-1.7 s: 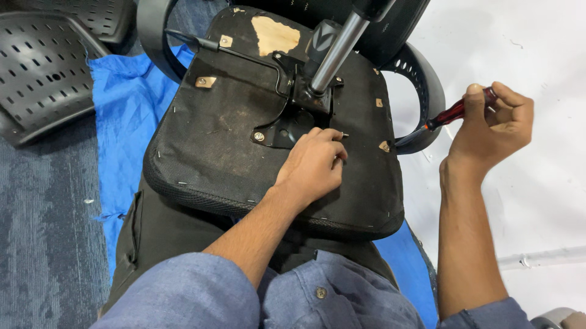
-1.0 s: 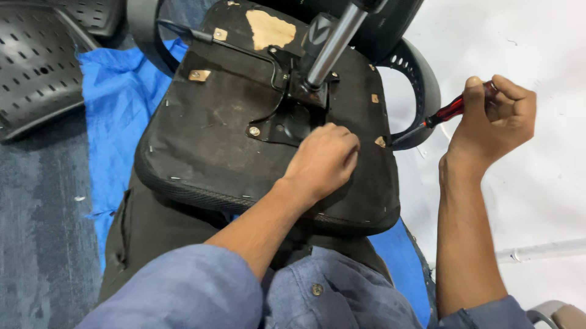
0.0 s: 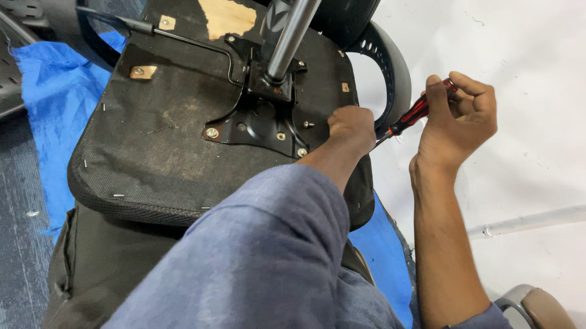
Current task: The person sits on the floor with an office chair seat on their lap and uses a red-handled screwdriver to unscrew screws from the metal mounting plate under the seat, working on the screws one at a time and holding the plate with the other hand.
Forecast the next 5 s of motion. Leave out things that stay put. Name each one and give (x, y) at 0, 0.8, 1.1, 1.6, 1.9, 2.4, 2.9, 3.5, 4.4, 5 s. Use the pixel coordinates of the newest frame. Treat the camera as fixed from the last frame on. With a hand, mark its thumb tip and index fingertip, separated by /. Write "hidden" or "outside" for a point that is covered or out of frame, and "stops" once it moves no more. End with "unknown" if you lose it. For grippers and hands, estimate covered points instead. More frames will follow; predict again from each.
red-handled screwdriver: (409, 117) (401, 117) (400, 117) (392, 116) (377, 111) (347, 104) (345, 105) (338, 104) (325, 112) (329, 110)
left hand: (362, 135)/(362, 129) (311, 130)/(312, 126) (301, 140)/(306, 130) (299, 134)/(305, 128) (305, 126)/(306, 125) (306, 156)/(302, 146) (307, 156)/(301, 148) (303, 155)/(299, 151) (302, 154)/(304, 145) (305, 154)/(305, 146)
right hand: (434, 78)/(450, 78) (420, 77)/(439, 73) (418, 76)/(435, 74) (415, 76)/(431, 75) (405, 66)/(423, 66) (376, 54)/(397, 51) (370, 57)/(393, 55) (368, 60)/(376, 52) (342, 58)/(358, 62) (363, 58)/(366, 69)

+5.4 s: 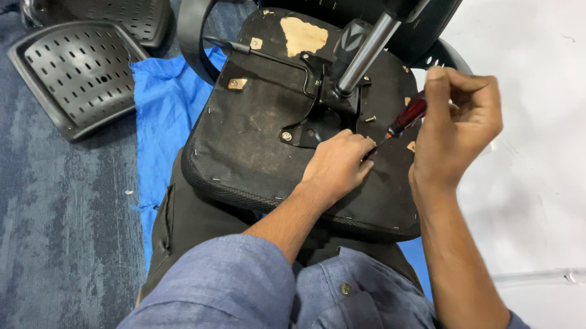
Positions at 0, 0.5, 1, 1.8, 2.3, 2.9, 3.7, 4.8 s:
right hand: (436, 68)/(442, 84) (452, 78)/(450, 75) (439, 83)/(441, 90) (444, 83)/(448, 85) (433, 72)/(449, 81) (446, 72)/(447, 77) (438, 68)/(445, 77) (452, 79)/(449, 73)

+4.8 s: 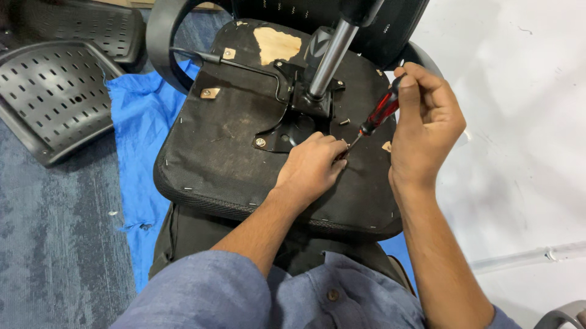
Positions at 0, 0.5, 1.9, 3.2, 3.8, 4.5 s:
red-handled screwdriver: (377, 116) (376, 111) (368, 110) (365, 116) (363, 115) (370, 118)
right hand: (406, 77)/(404, 71) (405, 73)/(400, 72) (393, 78)/(391, 68) (386, 79)/(390, 76) (382, 80)/(386, 77) (390, 70)/(400, 75)

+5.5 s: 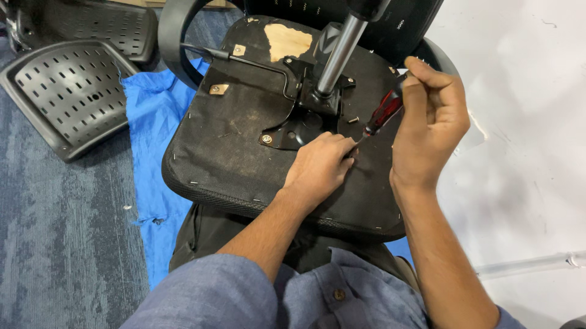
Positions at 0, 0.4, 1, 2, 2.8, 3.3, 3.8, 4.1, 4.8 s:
right hand: (411, 82)/(412, 79) (415, 79)/(417, 76) (412, 76)/(414, 75) (389, 69)/(406, 79) (412, 73)/(413, 71) (415, 78)/(416, 76) (421, 84)/(421, 73) (407, 70)/(422, 72) (407, 76)/(414, 81)

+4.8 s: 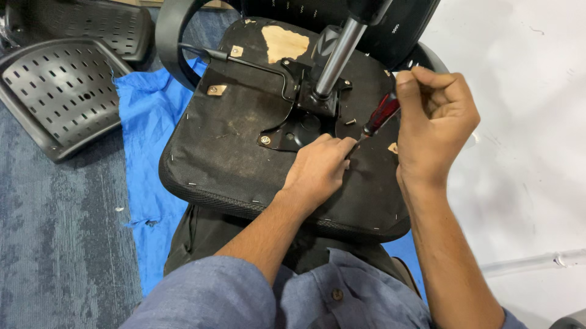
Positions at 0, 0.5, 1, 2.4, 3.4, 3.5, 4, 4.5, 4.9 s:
red-handled screwdriver: (380, 116) (379, 117) (378, 118) (377, 119) (367, 121) (367, 120) (377, 117) (377, 118) (377, 112)
right hand: (404, 81)/(411, 86) (396, 69)/(411, 79) (401, 70)/(409, 78) (400, 72)/(404, 85) (378, 74)/(394, 85) (374, 73)/(387, 77) (389, 76)/(403, 77) (390, 74)/(403, 79) (403, 75)/(407, 73)

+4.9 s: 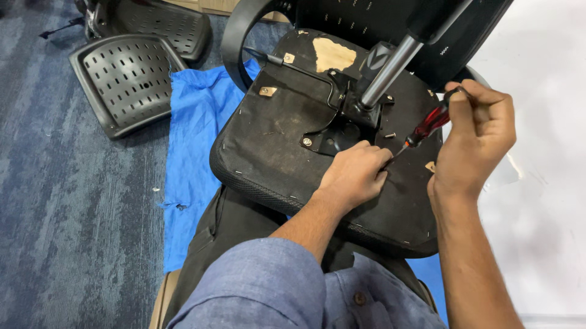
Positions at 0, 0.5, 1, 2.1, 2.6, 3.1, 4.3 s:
red-handled screwdriver: (427, 126) (425, 130) (422, 131) (433, 126) (427, 130) (429, 132) (439, 128)
right hand: (459, 93)/(464, 91) (450, 77)/(459, 89) (443, 88)/(454, 96) (473, 100)/(476, 100) (470, 96)/(468, 98) (471, 78)/(468, 98) (482, 93)/(493, 89)

